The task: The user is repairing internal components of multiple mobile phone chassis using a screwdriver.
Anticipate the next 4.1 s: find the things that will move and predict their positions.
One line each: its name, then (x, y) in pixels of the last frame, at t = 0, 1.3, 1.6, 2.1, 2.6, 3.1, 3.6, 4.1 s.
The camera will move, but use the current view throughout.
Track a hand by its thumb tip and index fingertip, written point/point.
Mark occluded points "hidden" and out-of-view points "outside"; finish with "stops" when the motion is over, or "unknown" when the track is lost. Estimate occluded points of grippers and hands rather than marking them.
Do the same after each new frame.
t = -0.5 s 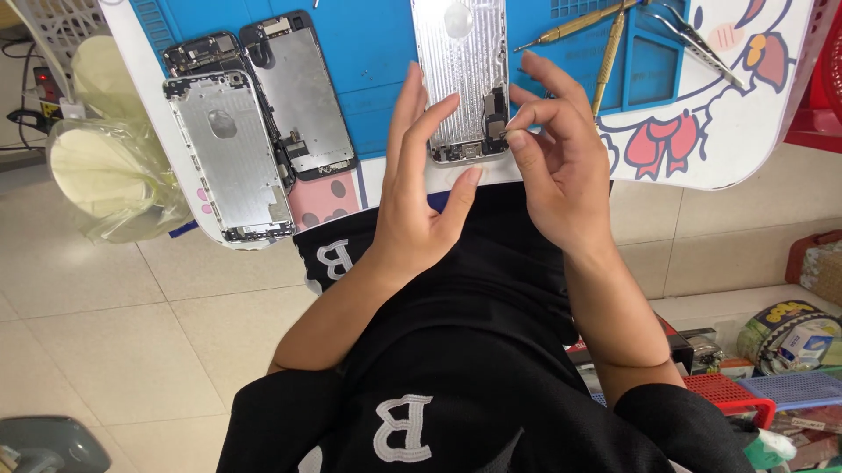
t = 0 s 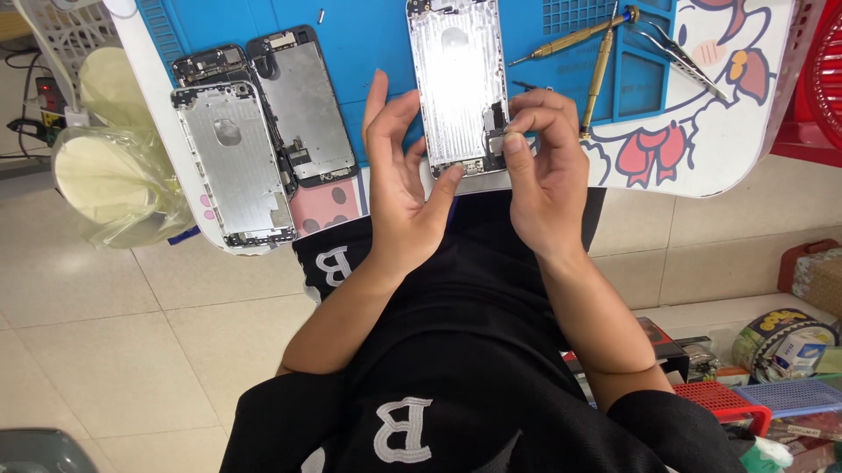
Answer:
silver phone chassis with speaker module: (459, 84) (404, 179) (411, 192) (461, 268) (462, 272) (469, 285) (470, 298) (467, 288)
tiny silver side button: (507, 129) (462, 229) (476, 234) (462, 221) (447, 219) hidden hidden hidden
left hand: (457, 164)/(406, 103) (321, 190)/(443, 155) (328, 175)/(449, 172) (431, 198)/(512, 235) (431, 205)/(516, 253) (454, 215)/(522, 275) (468, 222)/(525, 296) (456, 208)/(518, 283)
right hand: (507, 134)/(509, 127) (470, 222)/(473, 216) (479, 230)/(486, 228) (488, 222)/(478, 211) (467, 220)/(462, 215) (492, 228)/(466, 213) (513, 241)/(488, 224) (501, 231)/(467, 214)

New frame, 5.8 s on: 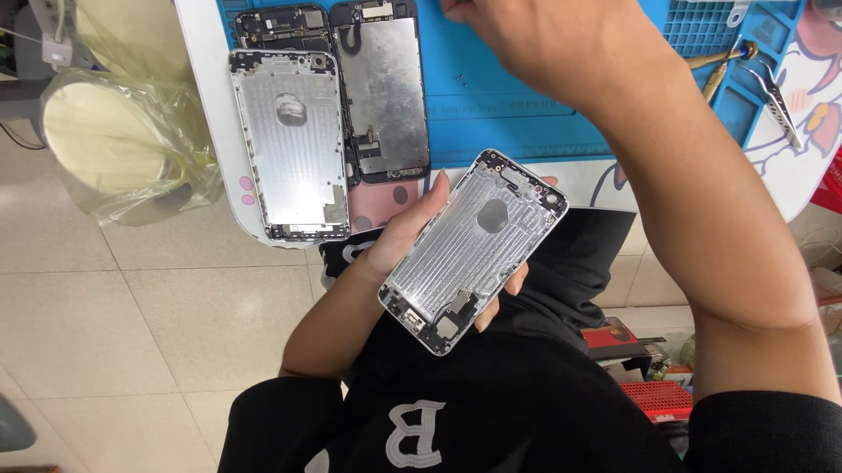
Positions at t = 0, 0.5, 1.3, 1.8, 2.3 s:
silver phone chassis with speaker module: (472, 250) (490, 252) (503, 229) stops
left hand: (443, 167)/(534, 204) (462, 169)/(553, 205) (473, 136)/(576, 164) (475, 141)/(573, 167) (474, 145)/(564, 180)

